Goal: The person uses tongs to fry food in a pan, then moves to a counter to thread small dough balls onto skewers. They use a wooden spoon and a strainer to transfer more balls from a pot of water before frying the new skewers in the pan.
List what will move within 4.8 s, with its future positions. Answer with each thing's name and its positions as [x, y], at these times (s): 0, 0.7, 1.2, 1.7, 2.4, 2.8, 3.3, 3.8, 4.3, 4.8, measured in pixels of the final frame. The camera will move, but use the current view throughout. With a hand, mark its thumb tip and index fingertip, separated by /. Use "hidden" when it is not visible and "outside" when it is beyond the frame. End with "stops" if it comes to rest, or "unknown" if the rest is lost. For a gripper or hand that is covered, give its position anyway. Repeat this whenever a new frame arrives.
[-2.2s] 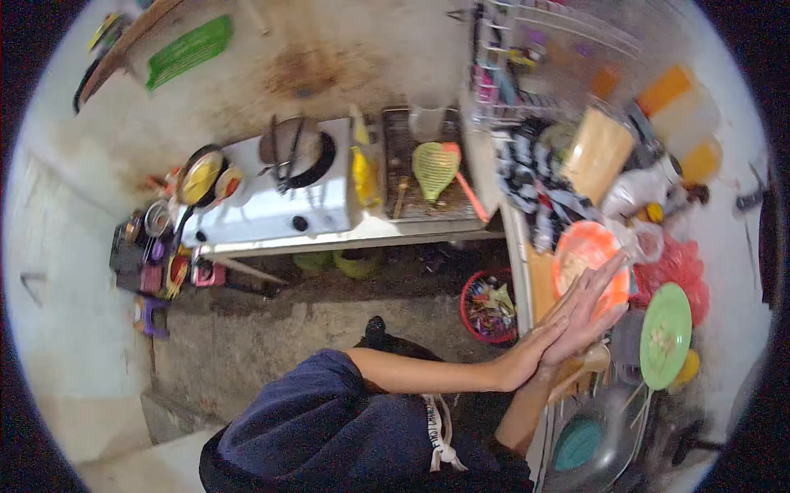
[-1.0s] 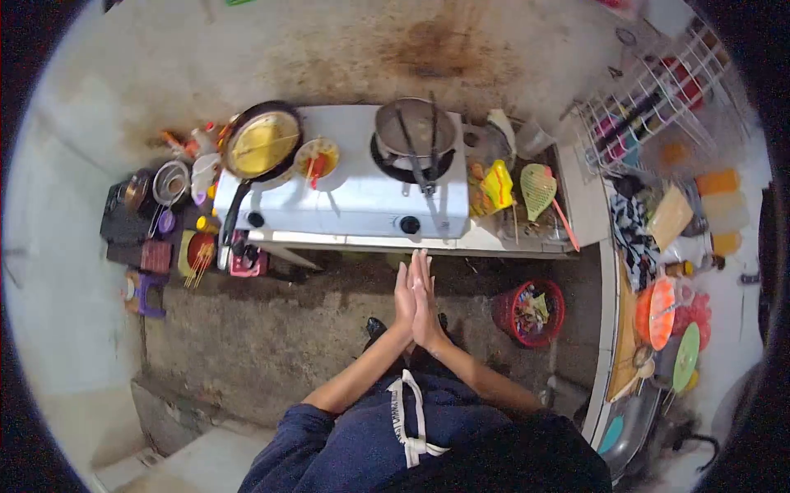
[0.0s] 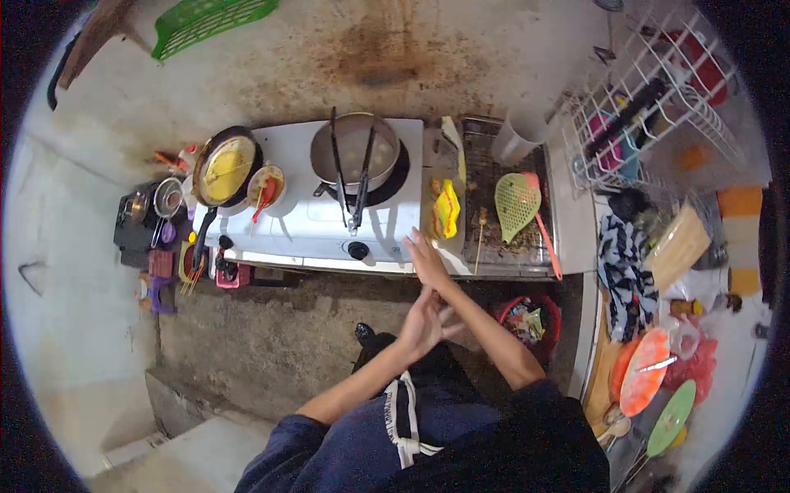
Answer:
black metal tongs: [352, 175] [353, 177] [343, 202] [251, 141] [215, 174] [203, 177] [216, 160] [239, 154] [236, 153] [233, 159]
skewer with battered food: [223, 174] [223, 174] [223, 174] [223, 174] [223, 174] [215, 179] [221, 169] [238, 173] stops
left hand: [426, 284]/[443, 277] [302, 336]/[315, 326] [262, 317]/[277, 310] [222, 316]/[234, 309] [177, 287]/[185, 281] [172, 272]/[180, 266] [169, 270]/[179, 264] [171, 269]/[180, 263] [169, 272]/[178, 266] [168, 276]/[177, 271]
right hand: [404, 242]/[408, 228] [362, 207]/[339, 216] [346, 243]/[325, 254] [247, 222]/[251, 216] [224, 178]/[220, 158] [205, 183]/[193, 168] [209, 163]/[219, 148] [235, 157]/[255, 153] [235, 151]/[247, 157] [231, 153]/[243, 157]

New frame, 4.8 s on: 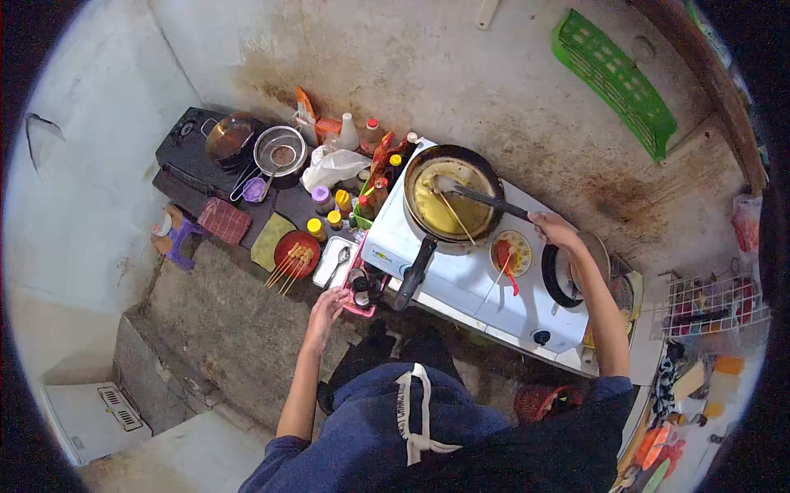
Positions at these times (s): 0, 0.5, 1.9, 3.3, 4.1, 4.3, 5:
black metal tongs: [488, 201] [475, 203] [475, 212] [478, 216] [466, 208] [468, 212] [481, 225]
left hand: [332, 294]/[340, 288] [339, 293]/[346, 286] [340, 292]/[349, 285] [362, 283]/[370, 278] [384, 282]/[391, 273] [374, 281]/[383, 275] [384, 280]/[392, 271]
right hand: [529, 214]/[533, 224] [511, 234]/[519, 212] [512, 243]/[521, 229] [514, 247]/[524, 236] [503, 239]/[515, 227] [507, 243]/[517, 230] [522, 269]/[534, 255]

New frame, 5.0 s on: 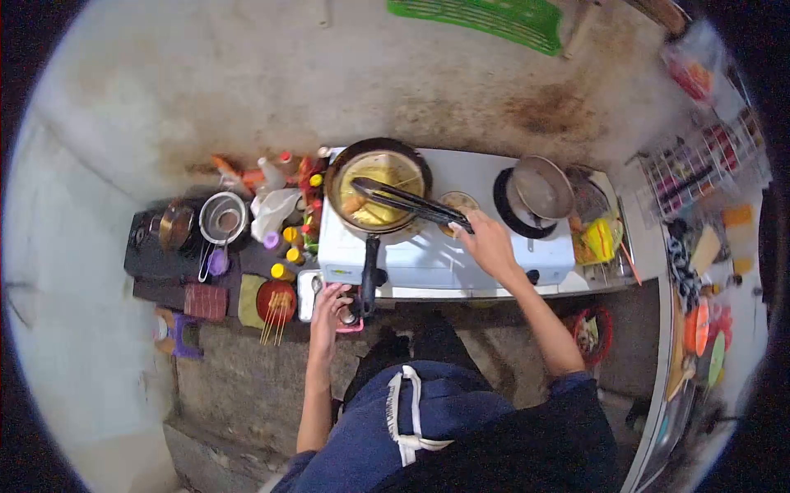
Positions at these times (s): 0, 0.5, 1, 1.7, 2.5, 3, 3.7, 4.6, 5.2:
black metal tongs: [410, 203] [533, 198] [640, 268] [613, 267] [619, 262] stops
left hand: [332, 296]/[340, 285] [454, 304]/[465, 294] [575, 309]/[575, 303] [626, 316]/[623, 315] [699, 307]/[697, 306] [729, 268]/[728, 264] [698, 270]/[714, 259] stops
right hand: [456, 228]/[465, 209] [561, 271]/[547, 270] [643, 311]/[640, 309] [621, 287]/[630, 287] [713, 305]/[715, 300] [726, 238]/[730, 231] [717, 235]/[716, 232] [715, 234]/[712, 228] [716, 228]/[715, 227]

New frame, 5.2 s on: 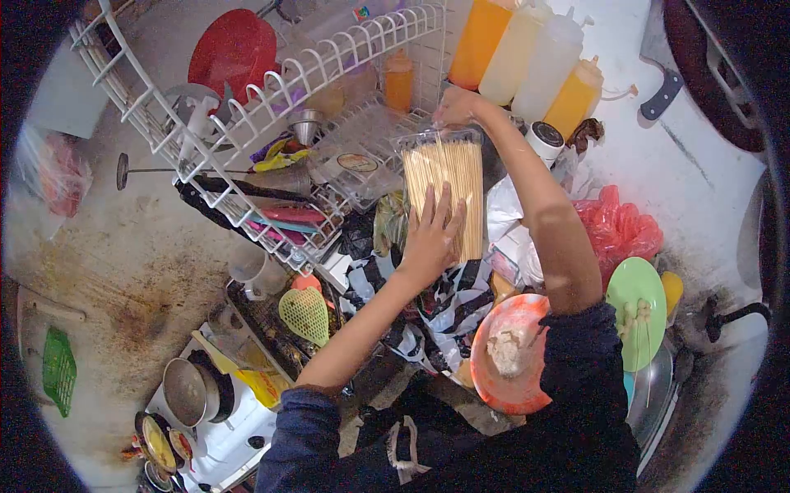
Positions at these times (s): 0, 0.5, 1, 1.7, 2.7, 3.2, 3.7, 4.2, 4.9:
bamboo skewer: [439, 138] [442, 143] [450, 109] [583, 364] [588, 424] [593, 414] stops
left hand: [451, 259]/[465, 200] [450, 254]/[464, 202] [451, 255]/[466, 200] [544, 386]/[565, 332] [536, 441]/[539, 412] [533, 437]/[541, 412] stops
right hand: [439, 128]/[441, 122] [450, 132]/[456, 131] [449, 58]/[450, 70] unknown

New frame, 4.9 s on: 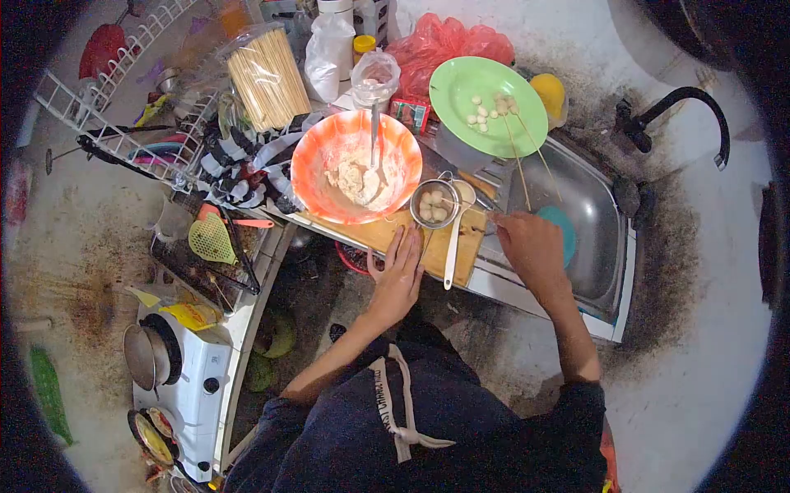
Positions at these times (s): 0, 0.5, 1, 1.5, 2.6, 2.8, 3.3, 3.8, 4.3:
bamboo skewer: [467, 207] [465, 215] [461, 218] [458, 217] [468, 214] [470, 212] [473, 220] stops
right hand: [504, 229]/[498, 218] [508, 230]/[500, 223] [502, 236]/[494, 225] [495, 222]/[494, 222] [507, 231]/[499, 221] [515, 229]/[506, 219] [520, 237]/[510, 226] [516, 238]/[508, 230] [512, 227]/[507, 226]

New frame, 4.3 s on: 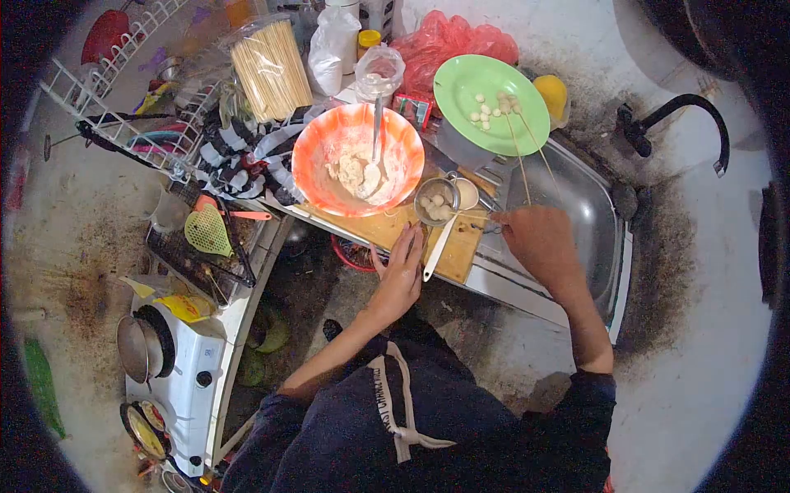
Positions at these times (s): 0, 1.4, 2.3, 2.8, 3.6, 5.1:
bamboo skewer: [469, 214] [467, 232] [472, 237] [466, 246] [460, 247] [461, 257]
right hand: [513, 224]/[507, 224] [497, 249]/[493, 242] [492, 265]/[485, 255] [486, 272]/[481, 258] [483, 278]/[477, 265] [477, 285]/[472, 270]

